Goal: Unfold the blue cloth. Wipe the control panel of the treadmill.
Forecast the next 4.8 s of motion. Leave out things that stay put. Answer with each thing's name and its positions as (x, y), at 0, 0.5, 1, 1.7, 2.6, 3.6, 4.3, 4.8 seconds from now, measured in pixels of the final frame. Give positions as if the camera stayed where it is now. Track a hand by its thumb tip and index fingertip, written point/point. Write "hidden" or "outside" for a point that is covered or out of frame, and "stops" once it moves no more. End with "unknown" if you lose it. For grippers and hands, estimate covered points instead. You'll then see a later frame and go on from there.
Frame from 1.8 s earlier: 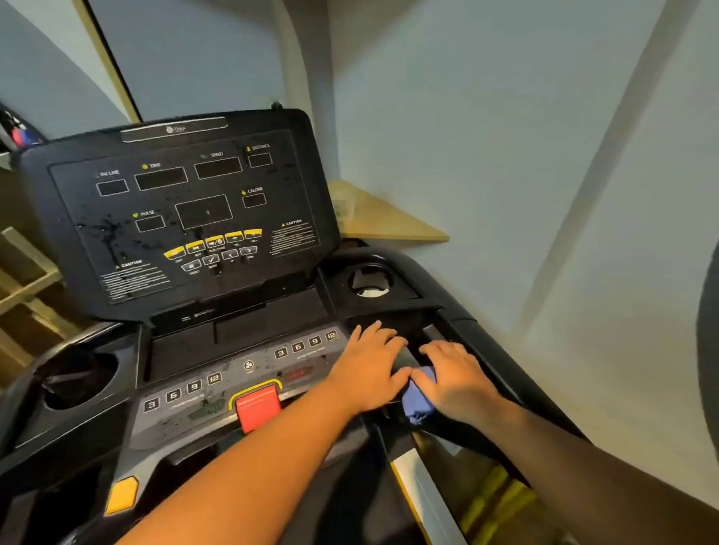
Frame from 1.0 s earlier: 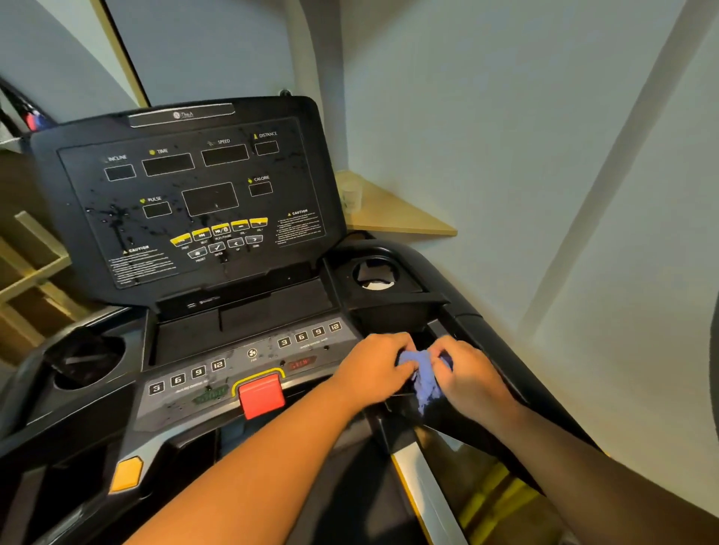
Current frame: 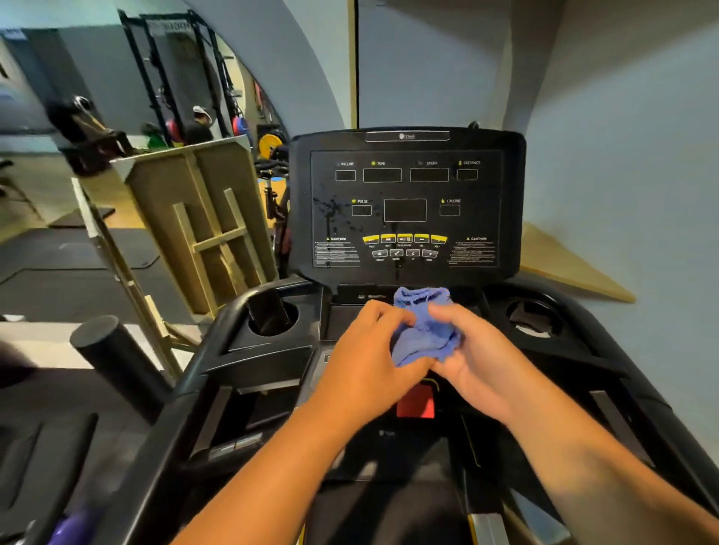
blue cloth: (425, 328) (393, 329) (347, 357) (411, 352) (435, 364) (374, 370) (355, 377) (345, 383)
left hand: (435, 358)/(422, 325) (375, 345)/(379, 330) (317, 278)/(329, 282) (367, 327)/(375, 322) (394, 317)/(405, 322) (268, 421)/(275, 440) (267, 422)/(273, 444) (269, 430)/(269, 443)
right hand: (427, 312)/(403, 313) (390, 336)/(379, 327) (389, 377)/(369, 358) (422, 314)/(411, 318) (468, 316)/(447, 309) (340, 408)/(358, 359) (328, 420)/(330, 366) (325, 430)/(325, 374)

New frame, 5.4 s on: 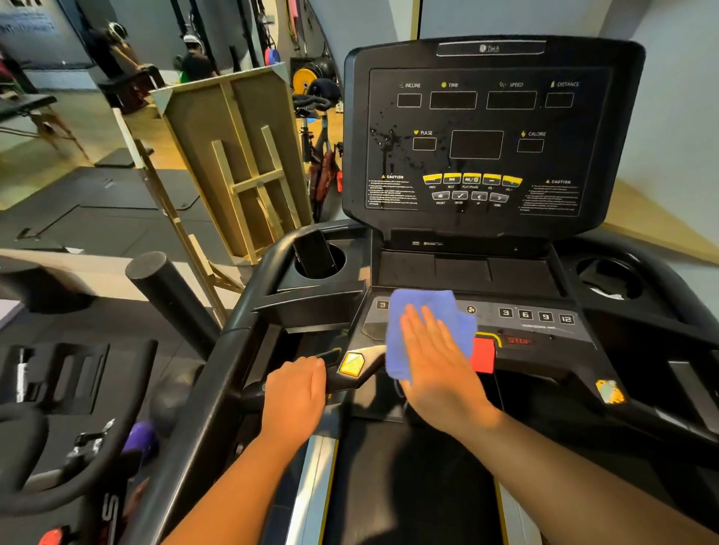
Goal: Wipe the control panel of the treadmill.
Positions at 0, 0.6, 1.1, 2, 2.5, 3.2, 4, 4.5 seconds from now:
blue cloth: (428, 330) (445, 326) (450, 326) (461, 332) (486, 332) (564, 338) (526, 342) (453, 321)
right hand: (409, 372)/(409, 321) (414, 362)/(427, 317) (421, 363)/(430, 317) (449, 368)/(438, 320) (468, 370)/(463, 320) (525, 368)/(545, 319) (502, 381)/(508, 329) (409, 346)/(436, 299)

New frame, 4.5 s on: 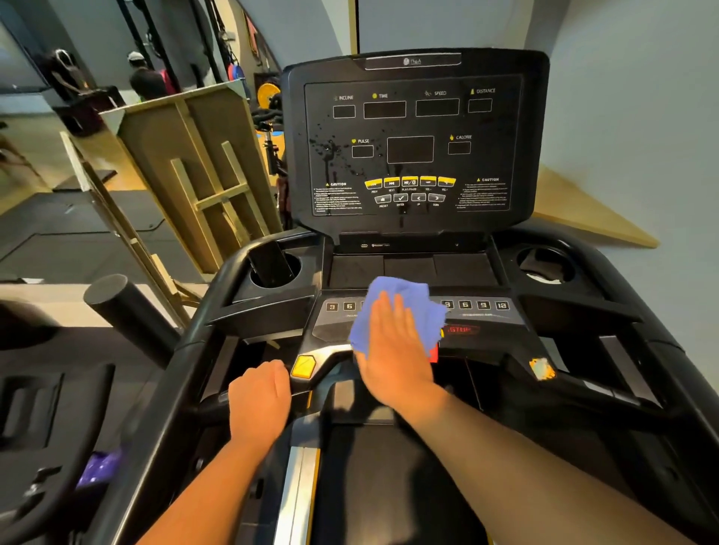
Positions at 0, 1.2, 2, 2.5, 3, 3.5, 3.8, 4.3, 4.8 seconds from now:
blue cloth: (397, 316) (357, 323) (407, 309) (373, 322) (504, 314) (357, 308) (364, 327) (506, 319) (457, 254)
right hand: (357, 344)/(380, 297) (337, 367)/(331, 319) (359, 325)/(395, 287) (366, 364)/(348, 321) (468, 345)/(493, 304) (320, 339)/(334, 291) (359, 372)/(342, 328) (481, 363)/(489, 314) (435, 236)/(436, 251)

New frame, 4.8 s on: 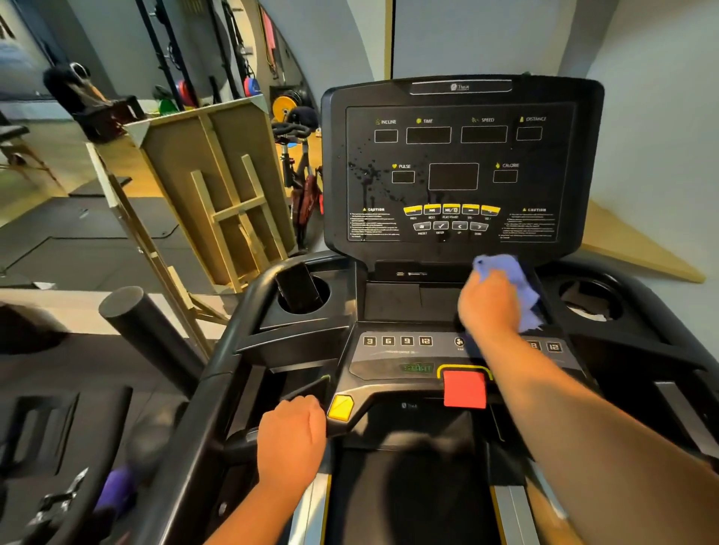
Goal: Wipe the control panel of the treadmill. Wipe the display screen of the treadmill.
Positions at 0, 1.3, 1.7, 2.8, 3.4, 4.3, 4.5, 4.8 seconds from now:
blue cloth: (506, 290) (521, 302) (533, 279) (388, 209) (368, 193) (390, 141) (362, 161) (397, 206)
left hand: (311, 412)/(318, 431) (319, 382)/(329, 397) (346, 315)/(353, 316) (347, 311)/(354, 309) (345, 318)/(351, 321) (346, 316)/(351, 319) (350, 313)/(358, 320) (351, 314)/(355, 307)
right hand: (483, 270)/(481, 285) (526, 298)/(519, 317) (558, 248)/(550, 257) (398, 246)/(375, 203) (379, 225)/(355, 186) (374, 186)/(370, 132) (340, 204)/(337, 152) (402, 239)/(384, 195)

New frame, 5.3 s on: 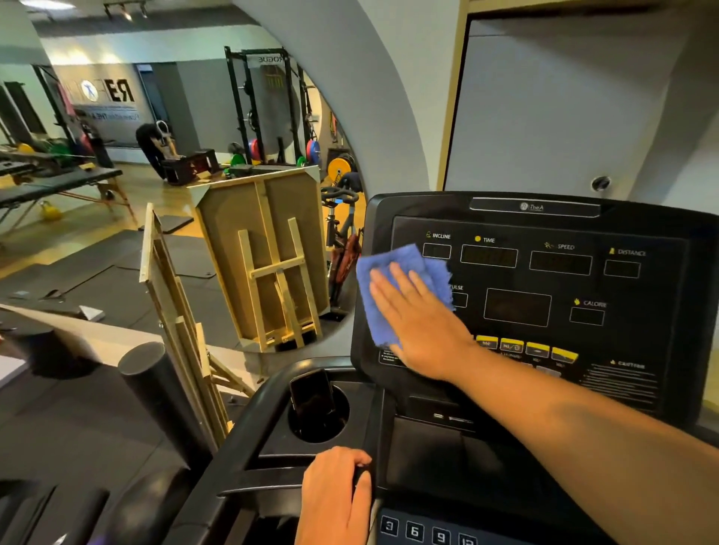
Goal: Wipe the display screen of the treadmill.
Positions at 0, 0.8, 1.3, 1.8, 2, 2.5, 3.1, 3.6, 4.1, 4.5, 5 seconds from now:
blue cloth: (401, 290) (436, 327) (424, 371) (417, 373) (465, 383) (419, 370) (510, 373) (481, 369) (489, 323) (574, 282) (544, 221)
right hand: (388, 339)/(378, 282) (438, 370)/(415, 320) (434, 411)/(404, 363) (416, 412)/(393, 365) (468, 417)/(440, 375) (421, 413)/(398, 364) (501, 419)/(483, 361) (473, 415)/(455, 360) (467, 368)/(458, 313) (521, 312)/(549, 265) (498, 251)/(521, 203)

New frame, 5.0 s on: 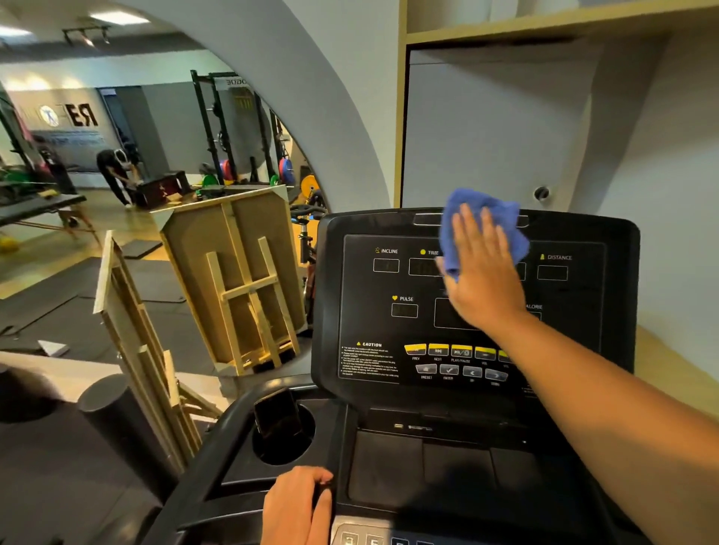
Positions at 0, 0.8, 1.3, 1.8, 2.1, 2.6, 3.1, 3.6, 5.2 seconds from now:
blue cloth: (481, 233) (478, 240) (362, 248) (511, 252) (467, 349) (497, 334) (567, 402) (453, 416) (558, 323)
right hand: (443, 263)/(460, 217) (449, 283)/(454, 227) (356, 294)/(339, 244) (463, 283)/(489, 236) (465, 392)/(446, 341) (456, 374)/(477, 318) (550, 438)/(542, 382) (429, 446)/(428, 426) (514, 358)/(540, 304)

